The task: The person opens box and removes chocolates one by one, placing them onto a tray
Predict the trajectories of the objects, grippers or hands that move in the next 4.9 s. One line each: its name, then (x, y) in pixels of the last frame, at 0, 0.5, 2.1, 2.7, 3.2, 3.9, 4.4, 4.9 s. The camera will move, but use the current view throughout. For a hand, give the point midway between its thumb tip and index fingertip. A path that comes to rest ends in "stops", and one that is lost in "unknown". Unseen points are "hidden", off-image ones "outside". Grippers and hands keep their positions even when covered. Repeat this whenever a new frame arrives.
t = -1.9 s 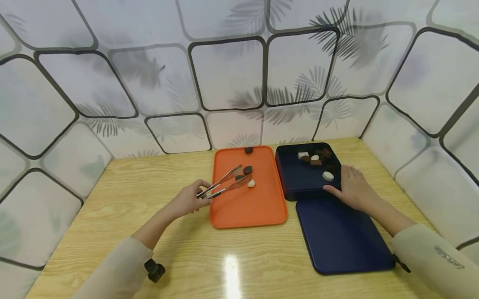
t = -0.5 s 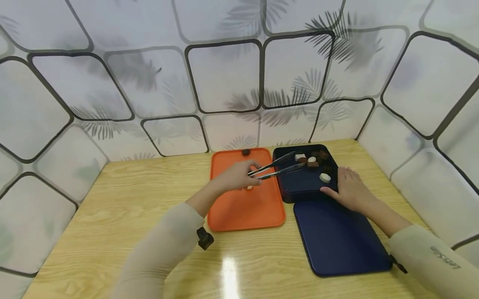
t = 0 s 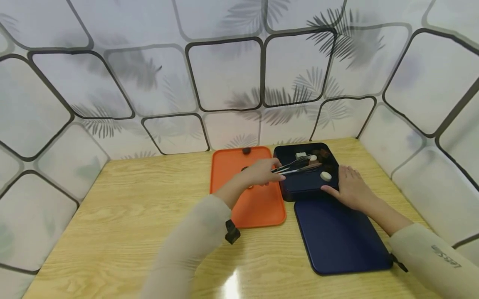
metal tongs: (295, 167) (311, 171) (312, 171) (302, 163) (280, 157) (246, 164) (236, 174) (236, 175)
white oval chocolate: (326, 176) (326, 176) (322, 170) (315, 162) (294, 152) (262, 158) (251, 170) (251, 174)
left hand: (284, 173) (299, 174) (302, 177) (290, 170) (269, 163) (236, 174) (225, 181) (225, 181)

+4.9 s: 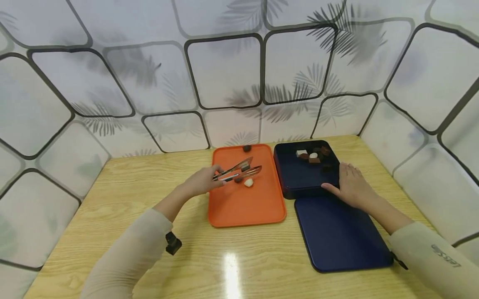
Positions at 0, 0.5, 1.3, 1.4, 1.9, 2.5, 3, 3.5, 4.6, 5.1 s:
metal tongs: (236, 173) (240, 168) (263, 165) (268, 164) (289, 164) (308, 163) (313, 166) (314, 165) (292, 170) (272, 182)
dark square chocolate: (326, 165) (326, 165) (326, 165) (326, 165) (326, 165) (326, 165) (326, 165) (326, 164) (313, 166) (297, 176)
left hand: (225, 179) (229, 176) (254, 172) (257, 171) (277, 170) (298, 167) (304, 173) (303, 173) (277, 178) (256, 192)

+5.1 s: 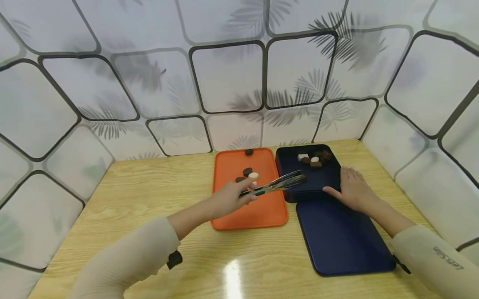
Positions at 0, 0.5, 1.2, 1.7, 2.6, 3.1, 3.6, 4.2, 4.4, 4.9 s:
metal tongs: (274, 185) (234, 191) (222, 198) (224, 194) (249, 183) (265, 172) (283, 165) (297, 163) (301, 163) (305, 164)
dark square chocolate: (299, 179) (257, 181) (244, 191) stops
left hand: (257, 195) (221, 205) (210, 209) (211, 205) (237, 194) (254, 182) (271, 173) (287, 168) (291, 168) (297, 175)

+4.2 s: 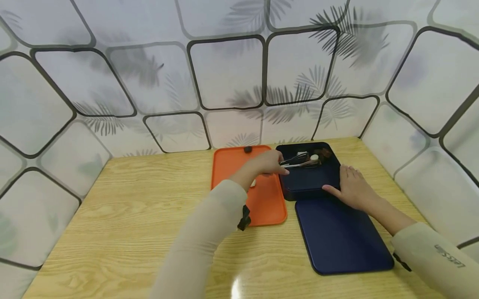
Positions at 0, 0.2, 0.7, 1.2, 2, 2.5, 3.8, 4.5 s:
metal tongs: (296, 161) (301, 161) (305, 163) (306, 164) (308, 167) (304, 157) (233, 160) (212, 174)
brown rectangular chocolate: (315, 163) (315, 163) (315, 163) (316, 162) (318, 165) (319, 153) (248, 152) (228, 168)
left hand: (286, 166) (290, 166) (297, 173) (299, 173) (300, 174) (292, 167) (224, 172) (204, 185)

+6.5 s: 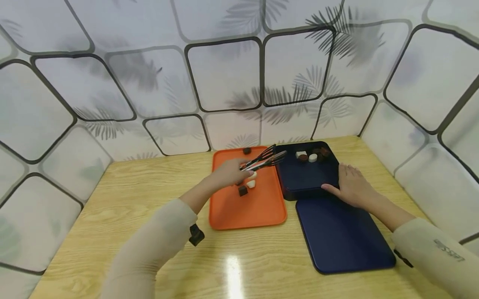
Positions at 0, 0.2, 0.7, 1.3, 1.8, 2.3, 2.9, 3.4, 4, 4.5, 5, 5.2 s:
metal tongs: (262, 159) (271, 158) (286, 159) (296, 161) (296, 160) (298, 160) (293, 159) (282, 171) (250, 180) (215, 191) (209, 198) (211, 200)
round brown chocolate: (303, 158) (303, 158) (303, 158) (303, 158) (303, 157) (306, 157) (307, 154) (304, 162) (271, 169) (236, 177) (227, 187) (229, 189)
left hand: (253, 166) (260, 165) (276, 167) (287, 165) (289, 166) (287, 167) (280, 169) (268, 184) (236, 194) (204, 204) (199, 211) (202, 212)

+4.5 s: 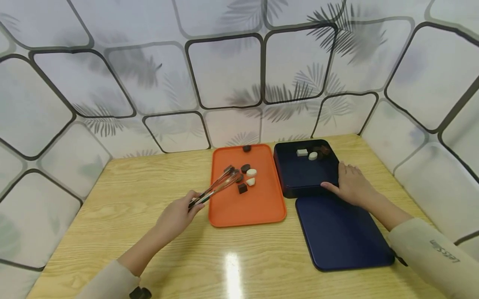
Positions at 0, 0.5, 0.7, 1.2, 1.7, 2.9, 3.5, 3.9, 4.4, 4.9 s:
metal tongs: (215, 189) (209, 196) (211, 197) (211, 197) (213, 189) (257, 156) (279, 158) (285, 158) (289, 153) (293, 152)
round brown chocolate: (236, 175) (227, 185) (229, 187) (230, 189) (230, 189) (230, 189) (230, 189) hidden hidden hidden
left hand: (204, 201) (199, 209) (202, 210) (201, 208) (202, 204) (248, 164) (269, 166) (271, 164) (279, 159) (286, 156)

